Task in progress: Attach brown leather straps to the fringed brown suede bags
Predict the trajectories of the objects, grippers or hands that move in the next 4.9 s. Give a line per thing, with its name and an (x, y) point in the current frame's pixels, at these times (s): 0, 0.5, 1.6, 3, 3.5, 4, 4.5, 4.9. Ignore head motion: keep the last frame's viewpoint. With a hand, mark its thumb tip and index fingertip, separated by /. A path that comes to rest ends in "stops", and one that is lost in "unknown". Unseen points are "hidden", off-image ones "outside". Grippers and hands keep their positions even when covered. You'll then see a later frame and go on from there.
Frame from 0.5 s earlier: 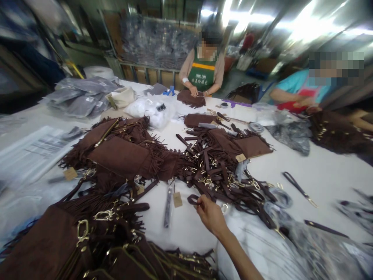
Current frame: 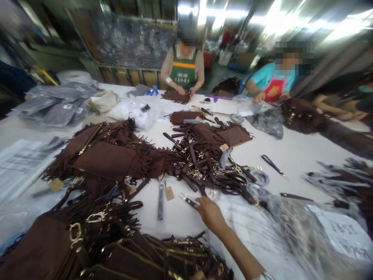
brown leather strap with gold clasp: (191, 203) (197, 214) outside hidden hidden hidden hidden hidden
brown leather strap with gold clasp: hidden (203, 193) (203, 193) (205, 198) (195, 215) (189, 206) outside outside
right hand: (200, 206)/(196, 202) (197, 212)/(195, 210) outside (215, 215)/(211, 215) (206, 223)/(203, 220) (189, 206)/(190, 206) outside outside

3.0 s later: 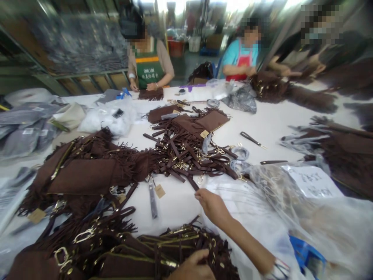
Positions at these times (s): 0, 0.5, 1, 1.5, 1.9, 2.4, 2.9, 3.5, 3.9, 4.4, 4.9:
brown leather strap with gold clasp: (194, 185) (189, 203) (183, 197) (222, 270) outside outside outside outside outside outside outside
right hand: (199, 198)/(196, 199) (197, 207)/(194, 205) (178, 197)/(179, 196) (231, 263)/(225, 265) outside outside outside outside outside outside outside

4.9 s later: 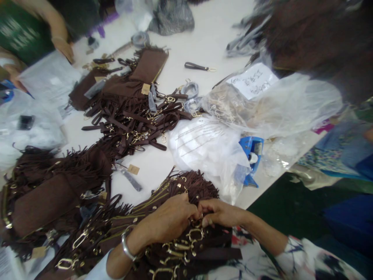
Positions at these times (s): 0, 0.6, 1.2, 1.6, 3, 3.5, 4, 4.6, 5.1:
brown leather strap with gold clasp: (210, 237) (210, 237) (202, 254) hidden hidden hidden hidden hidden hidden
brown leather strap with gold clasp: (159, 145) (159, 145) (159, 145) (159, 145) (158, 145) (170, 160) (167, 165) (213, 213) (216, 213)
left hand: (187, 217)/(194, 225) (184, 218)/(193, 212) unknown
right hand: (203, 228)/(201, 220) (208, 240)/(196, 232) (198, 242)/(200, 252) (185, 228)/(184, 224) (155, 147)/(156, 146) (164, 152)/(164, 152) (156, 169)/(156, 170) (200, 223)/(191, 224) (195, 225)/(186, 222)

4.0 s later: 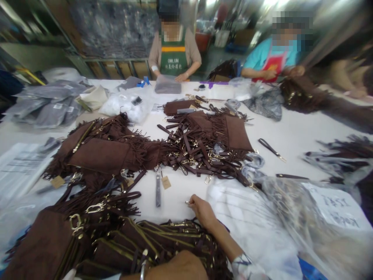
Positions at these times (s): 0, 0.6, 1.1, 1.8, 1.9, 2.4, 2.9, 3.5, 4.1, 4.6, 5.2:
brown leather strap with gold clasp: (194, 205) outside outside outside outside outside outside outside hidden hidden hidden
right hand: (193, 206)/(191, 206) outside outside outside outside outside outside outside outside outside outside

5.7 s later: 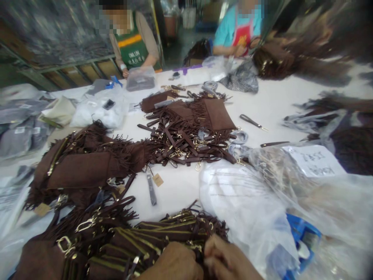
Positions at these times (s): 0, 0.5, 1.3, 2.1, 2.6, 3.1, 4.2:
brown leather strap with gold clasp: (194, 160) (194, 158) outside (238, 274) (237, 278) outside hidden
left hand: outside (196, 263)/(196, 277) (197, 279)/outside (197, 277)/outside (197, 278)/outside outside (192, 265)/(202, 250)
right hand: (208, 235)/(208, 240) (196, 168)/(196, 167) outside/(204, 275) outside outside outside/(206, 279) (210, 267)/(207, 255)

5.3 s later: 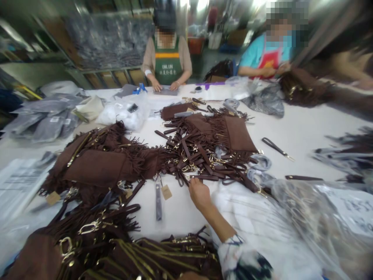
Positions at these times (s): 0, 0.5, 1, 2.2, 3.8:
brown leather strap with gold clasp: (186, 180) (190, 200) (205, 224) outside outside
right hand: (193, 185)/(192, 185) (192, 201)/(193, 197) (202, 222)/(200, 223) outside outside

